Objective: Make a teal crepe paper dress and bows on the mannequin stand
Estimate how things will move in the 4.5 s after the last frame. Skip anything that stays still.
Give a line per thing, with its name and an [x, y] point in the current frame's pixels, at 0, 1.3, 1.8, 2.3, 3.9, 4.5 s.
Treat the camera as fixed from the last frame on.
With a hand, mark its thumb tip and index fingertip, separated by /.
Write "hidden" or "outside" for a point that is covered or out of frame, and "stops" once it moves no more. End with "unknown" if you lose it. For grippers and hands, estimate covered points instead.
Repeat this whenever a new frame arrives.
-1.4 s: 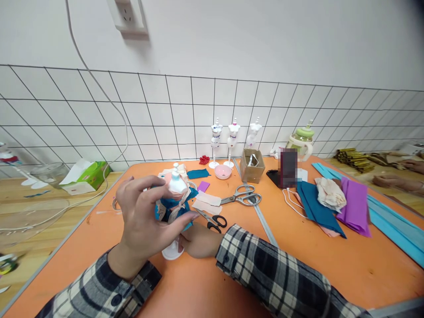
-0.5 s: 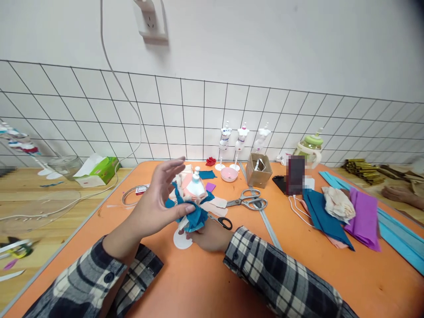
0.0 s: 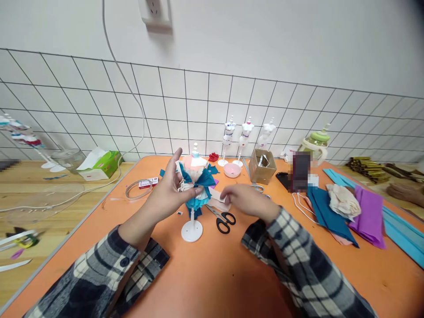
mannequin stand with teal crepe paper dress and bows: [195, 187] [210, 198] [213, 197] [206, 199] [207, 199] [210, 198]
left hand: [203, 189]/[181, 150] [222, 200]/[220, 191] [219, 201]/[218, 191] [210, 188]/[213, 198] unknown
right hand: [223, 199]/[218, 204] [220, 188]/[216, 187] [222, 192]/[225, 188] [221, 193]/[221, 180] [218, 193]/[219, 187] [220, 191]/[230, 179]

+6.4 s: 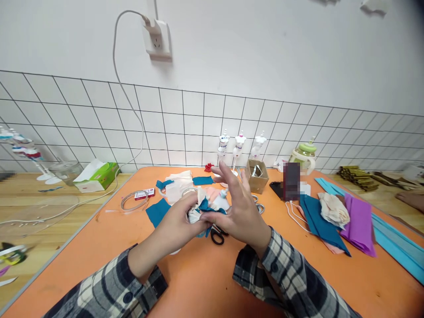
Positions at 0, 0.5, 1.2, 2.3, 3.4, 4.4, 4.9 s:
mannequin stand with teal crepe paper dress and bows: [208, 208] [189, 194] [191, 181] [187, 192] [213, 171] [231, 167] [231, 168]
small teal crepe paper strip: hidden hidden [196, 214] [196, 214] [196, 214] [204, 224] [200, 225]
left hand: [209, 218]/[212, 209] [195, 199]/[193, 188] [177, 180]/[184, 169] unknown
right hand: [203, 213]/[219, 164] [219, 204]/[213, 199] [186, 224]/[183, 227] [189, 227]/[198, 227] [212, 200]/[212, 200] [223, 188]/[225, 188] [225, 190]/[223, 186]

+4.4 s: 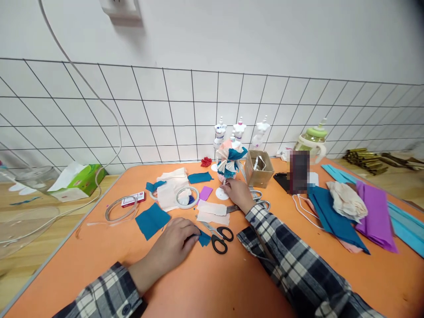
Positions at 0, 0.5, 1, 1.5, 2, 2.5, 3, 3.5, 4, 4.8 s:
mannequin stand with teal crepe paper dress and bows: [230, 161] [231, 162] [227, 155] [156, 209] [150, 221] [182, 232] [184, 228] [184, 226] [184, 226] [179, 232]
small teal crepe paper strip: [202, 237] [197, 238] [193, 239] [193, 239] [193, 239] hidden hidden hidden hidden hidden
left hand: [197, 235]/[200, 237] [200, 237]/[202, 232] [187, 216]/[190, 198] [127, 205]/[166, 193] [141, 199]/[178, 190] [186, 211]/[192, 231] [191, 206]/[196, 225] [191, 201]/[196, 216] [193, 206]/[195, 222] [185, 208]/[198, 207]
right hand: [222, 185]/[225, 185] [224, 188]/[222, 183] [218, 190]/[214, 190] [169, 271]/[168, 274] [198, 269]/[207, 260] [199, 251]/[193, 246] [189, 267]/[204, 243] [199, 244]/[198, 246] [197, 256]/[183, 248] [205, 226]/[204, 227]

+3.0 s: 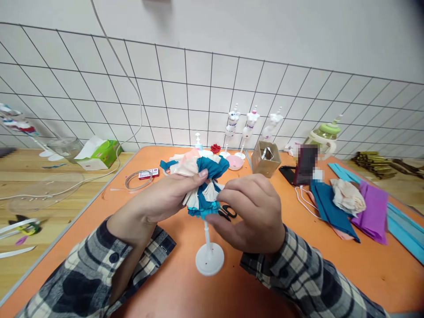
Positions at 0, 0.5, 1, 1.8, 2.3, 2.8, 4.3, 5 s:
mannequin stand with teal crepe paper dress and bows: [203, 187] [201, 187] [202, 187] [198, 190] [203, 195] [201, 197] [194, 189] [196, 194]
left hand: [209, 171]/[212, 188] [209, 167]/[212, 181] [210, 171]/[210, 185] [205, 171]/[215, 173] [209, 176]/[218, 193] [211, 176]/[220, 192] [194, 185]/[215, 168] [200, 205]/[209, 197]
right hand: [207, 212]/[218, 201] [213, 202]/[212, 205] [211, 212]/[200, 204] [220, 189]/[218, 190] [214, 186]/[217, 186] [214, 192]/[234, 181] [211, 201]/[211, 196] [214, 196]/[217, 191]

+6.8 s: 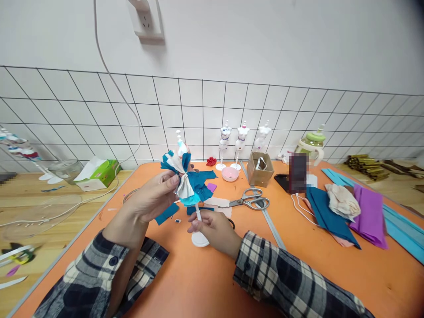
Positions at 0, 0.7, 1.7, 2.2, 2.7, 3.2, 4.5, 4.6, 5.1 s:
mannequin stand with teal crepe paper dress and bows: [187, 180] [191, 187] [200, 188] [194, 186] [193, 187] [191, 187] [189, 189] [188, 189] [202, 196]
left hand: [180, 177]/[191, 173] [190, 192]/[200, 177] [190, 190]/[204, 176] [198, 191]/[200, 180] [200, 195]/[201, 182] [198, 191]/[199, 180] [198, 189]/[198, 183] [197, 188]/[195, 182] [208, 202]/[203, 184]
right hand: [191, 222]/[188, 222] [193, 223]/[191, 224] [195, 242]/[185, 247] [197, 236]/[184, 246] [196, 233]/[185, 238] [193, 228]/[185, 230] [206, 216]/[202, 208] [221, 204]/[218, 195] [210, 202]/[214, 196]

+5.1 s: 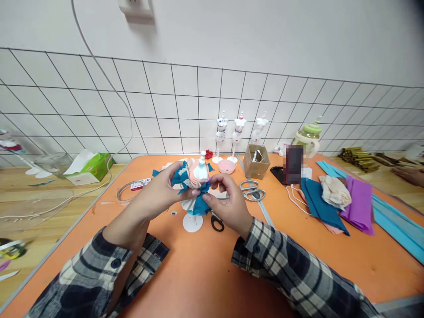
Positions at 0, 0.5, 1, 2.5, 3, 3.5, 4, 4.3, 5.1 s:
mannequin stand with teal crepe paper dress and bows: [197, 187] [205, 189] [203, 188] [205, 190] [204, 191] [211, 201] [186, 175] [189, 182] [196, 178]
left hand: [203, 193]/[197, 175] [210, 194]/[207, 178] [207, 191]/[208, 182] [211, 193]/[208, 187] [210, 192]/[209, 187] [215, 205]/[210, 199] [185, 168]/[187, 177] [187, 175]/[188, 182] [188, 170]/[181, 168]
right hand: [205, 193]/[209, 187] [210, 189]/[215, 191] [218, 183]/[218, 185] [218, 188]/[220, 196] [232, 180]/[227, 170] [217, 199]/[229, 172] [194, 224]/[186, 218] [187, 229]/[189, 227] [194, 216]/[191, 219]

